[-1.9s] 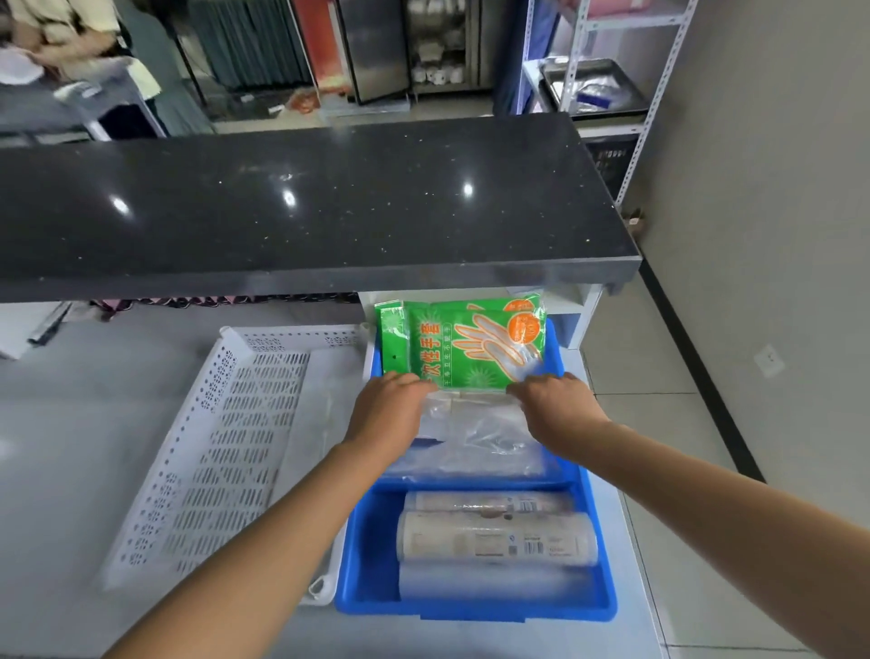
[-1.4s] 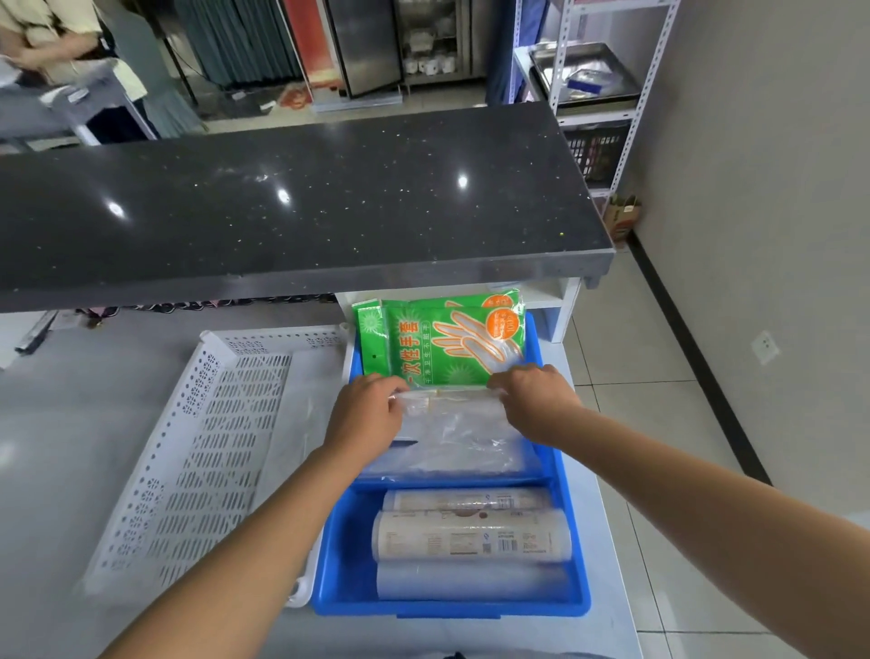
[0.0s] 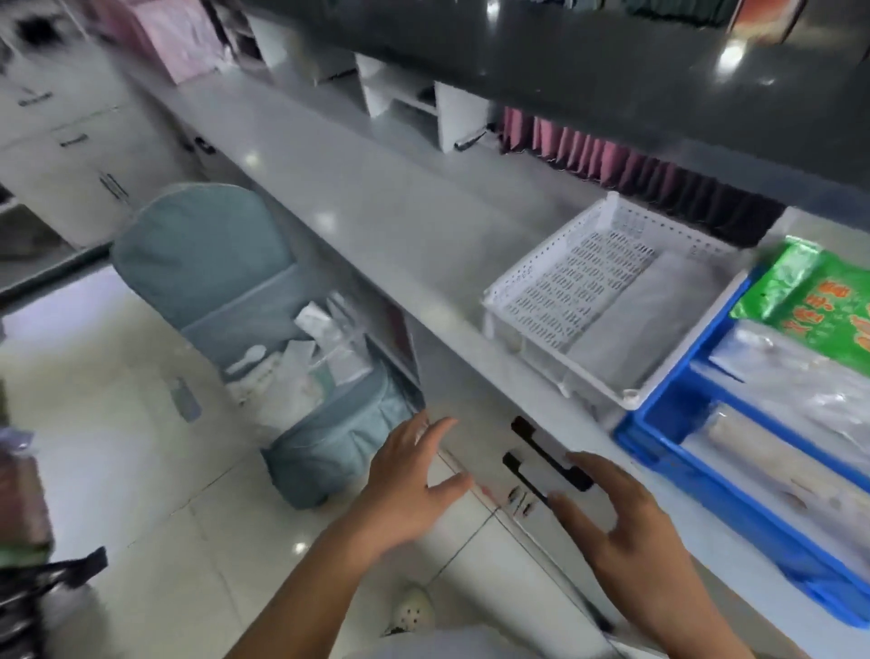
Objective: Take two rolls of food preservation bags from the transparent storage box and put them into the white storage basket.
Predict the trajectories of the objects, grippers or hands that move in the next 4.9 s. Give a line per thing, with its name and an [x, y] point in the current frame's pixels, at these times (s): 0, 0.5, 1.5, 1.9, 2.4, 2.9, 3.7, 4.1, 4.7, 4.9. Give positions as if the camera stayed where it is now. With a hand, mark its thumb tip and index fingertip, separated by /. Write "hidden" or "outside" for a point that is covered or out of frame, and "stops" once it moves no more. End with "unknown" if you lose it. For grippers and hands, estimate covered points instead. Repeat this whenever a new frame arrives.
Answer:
rubber-banded bundle of white bags: [288, 380] [288, 380] [288, 380] [288, 380] [290, 379] [245, 334] [123, 254] [207, 237] [481, 220] [541, 230]
left hand: [472, 471]/[455, 413] [255, 496]/[241, 469] [227, 376]/[233, 379] [263, 381]/[266, 384] [287, 382]/[287, 381] [245, 339]/[247, 337] [136, 249]/[139, 232] [231, 256]/[257, 218] [453, 273]/[491, 239] [493, 276]/[527, 248]
right hand: [549, 497]/[553, 458] [321, 444]/[329, 422] [285, 367]/[299, 368] [282, 377]/[298, 378] [285, 367]/[299, 367] [273, 347]/[288, 344] [167, 276]/[173, 276] [259, 255]/[264, 242] [496, 250]/[526, 225] [553, 263]/[589, 247]

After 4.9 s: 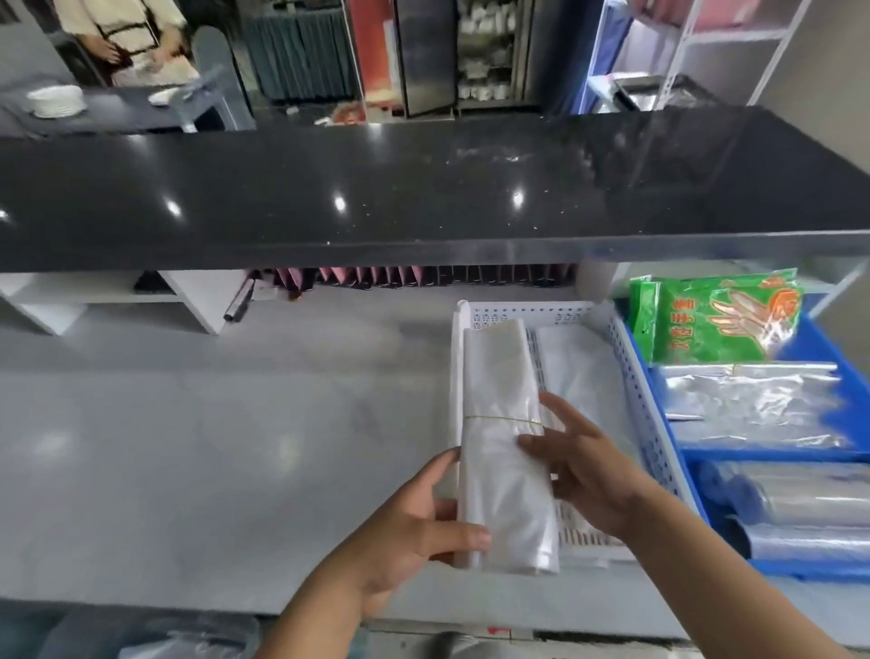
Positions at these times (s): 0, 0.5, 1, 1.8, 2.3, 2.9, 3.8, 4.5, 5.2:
rubber-banded bundle of white bags: [506, 443] [492, 427] [490, 426] [500, 405] stops
left hand: [490, 543]/[478, 454] [452, 472]/[451, 424] [454, 477]/[452, 426] outside outside outside outside outside outside
right hand: [514, 447]/[520, 394] [508, 445]/[512, 384] [496, 454]/[495, 400] outside outside outside outside outside outside

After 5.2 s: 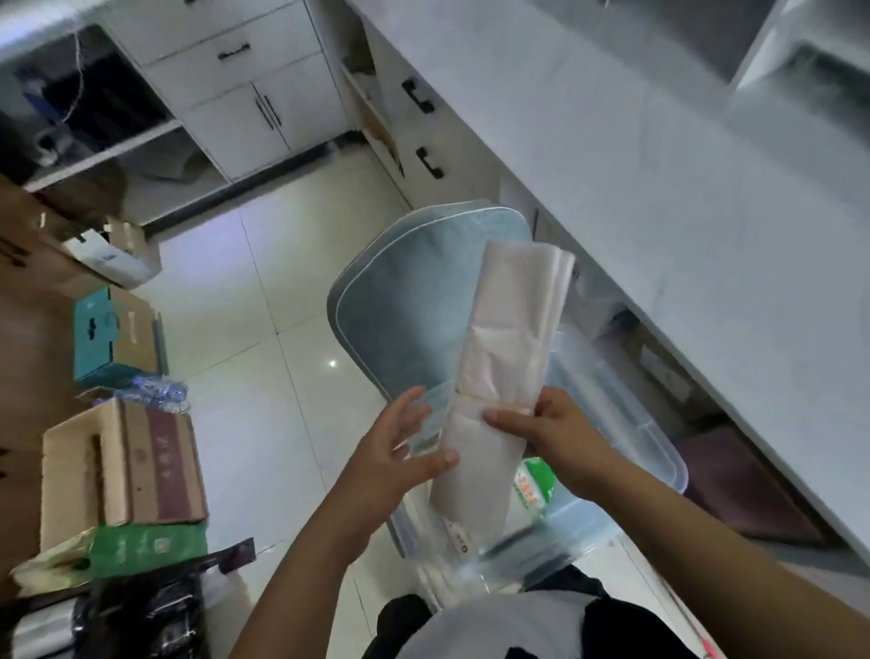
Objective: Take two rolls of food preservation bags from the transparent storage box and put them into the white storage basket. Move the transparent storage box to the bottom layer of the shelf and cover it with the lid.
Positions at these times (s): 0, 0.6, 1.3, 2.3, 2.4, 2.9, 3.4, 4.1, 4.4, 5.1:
rubber-banded bundle of white bags: [500, 387] outside hidden outside outside outside outside hidden hidden hidden
transparent storage box: [544, 469] [544, 469] [544, 469] [544, 469] [544, 469] [544, 469] [544, 469] [544, 469] [516, 460] [460, 517]
left hand: [462, 450]/[434, 388] outside unknown
right hand: [485, 416]/[479, 407] outside unknown

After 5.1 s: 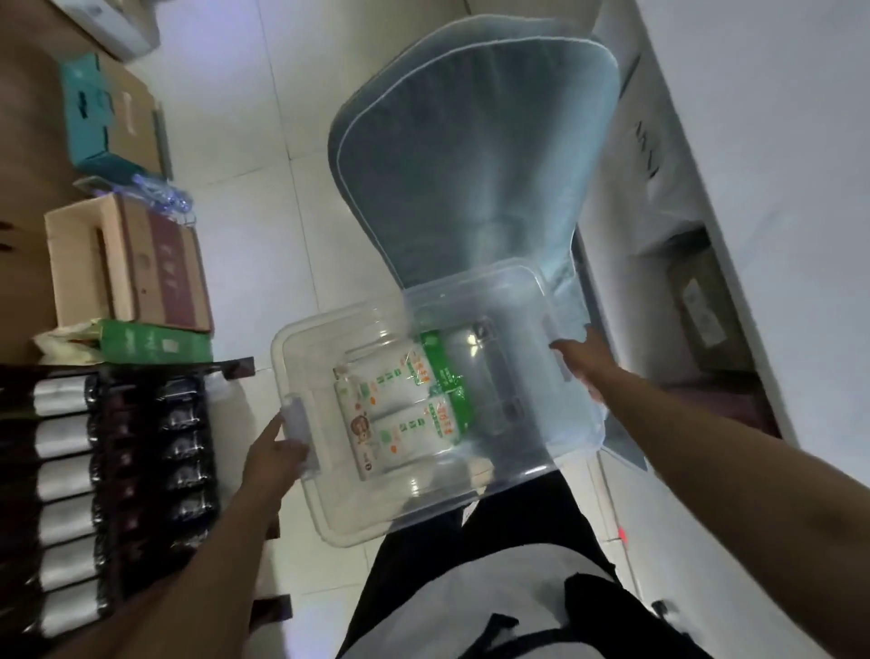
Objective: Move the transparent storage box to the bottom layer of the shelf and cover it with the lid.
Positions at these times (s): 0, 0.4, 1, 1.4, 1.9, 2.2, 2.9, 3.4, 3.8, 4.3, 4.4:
transparent storage box: [438, 401] [434, 408] [469, 536] outside outside outside outside outside outside outside outside
left hand: [302, 451]/[286, 416] [290, 445]/[279, 411] [338, 465]/[346, 432] outside outside outside outside outside outside outside outside
right hand: [548, 343]/[575, 332] [556, 358]/[557, 364] outside outside outside outside outside unknown

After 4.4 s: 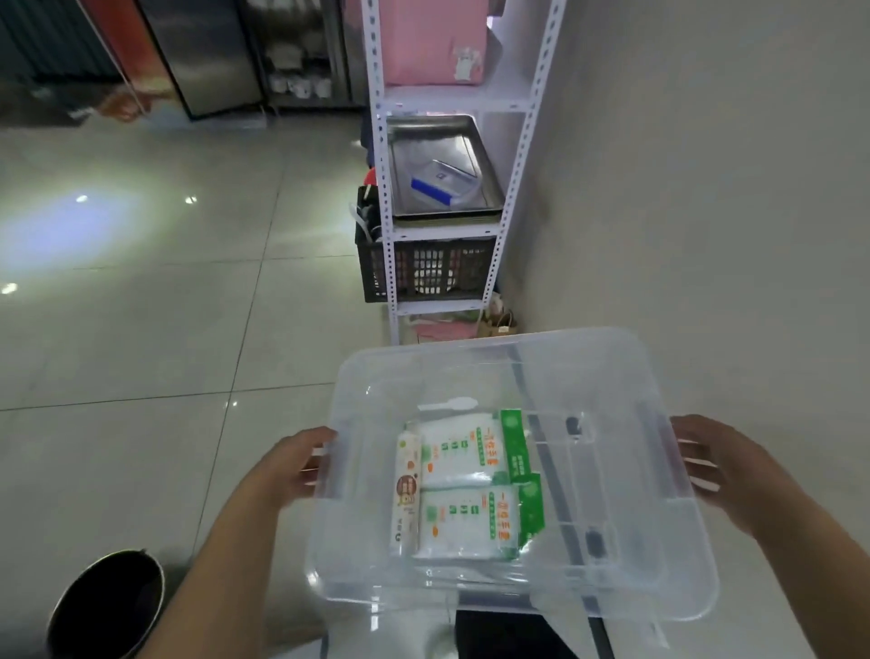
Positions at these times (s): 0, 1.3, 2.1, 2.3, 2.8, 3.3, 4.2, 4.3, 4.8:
transparent storage box: [506, 473] [201, 75] [292, 61] [303, 78] [319, 150] [327, 193] [319, 196] stops
transparent box lid: hidden hidden hidden hidden [398, 193] [398, 193] [385, 193] [377, 188] [340, 154]
left hand: [332, 437]/[335, 446] [143, 121]/[146, 126] [267, 76]/[267, 81] [294, 94]/[298, 97] [327, 154]/[331, 153] [341, 188]/[346, 190] [366, 192]/[370, 193] [357, 189]/[361, 189] [327, 105]/[330, 95]
right hand: [662, 421]/[651, 425] [295, 87]/[294, 91] [341, 96]/[339, 99] [331, 115]/[330, 115] [316, 188]/[317, 187] [338, 235]/[342, 241] [338, 233]/[351, 238] [338, 231]/[352, 237] [329, 184]/[337, 187]

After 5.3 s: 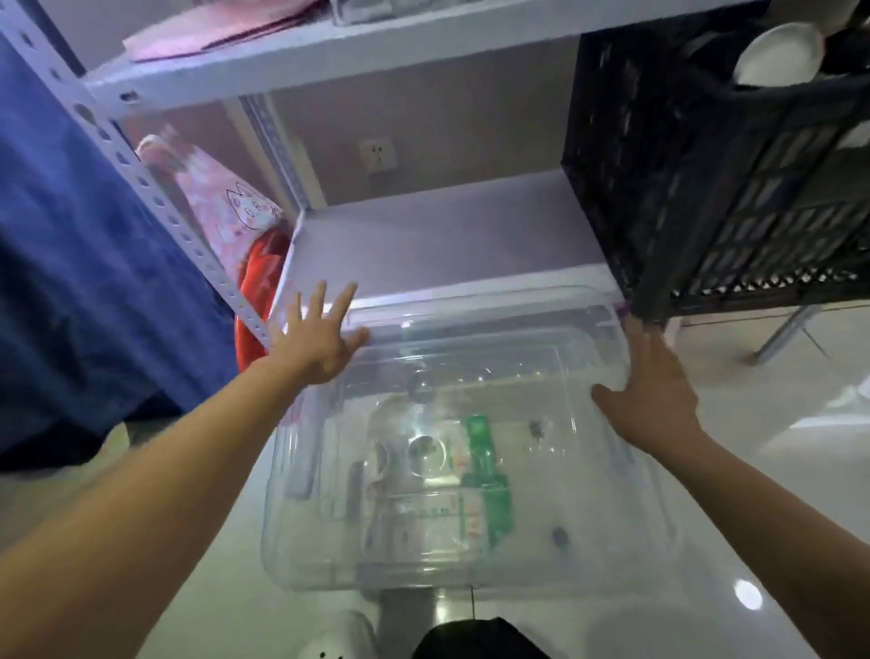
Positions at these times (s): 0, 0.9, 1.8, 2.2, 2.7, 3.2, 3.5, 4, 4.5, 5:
transparent storage box: [465, 462] [465, 462] [465, 462] [465, 462] [465, 462] [465, 462] [465, 462] [454, 480] [458, 493] [419, 326]
transparent box lid: [465, 435] [467, 449] [490, 446] [461, 452] [451, 456] [454, 452] [457, 451] [455, 455] [453, 405] [416, 220]
left hand: [363, 325]/[347, 287] [325, 418]/[287, 421] [337, 437]/[316, 414] [465, 471]/[440, 423] [466, 471]/[440, 422] [467, 469]/[442, 421] [465, 471]/[440, 425] [307, 527]/[310, 527] [247, 497]/[263, 462] [127, 344]/[175, 320]
right hand: [597, 383]/[627, 315] [510, 452]/[527, 406] [512, 450]/[528, 407] [513, 451]/[527, 406] [601, 427]/[617, 427] [597, 427]/[622, 418] [599, 427]/[626, 415] [615, 532]/[623, 509] [670, 458]/[658, 435] [734, 220]/[698, 204]

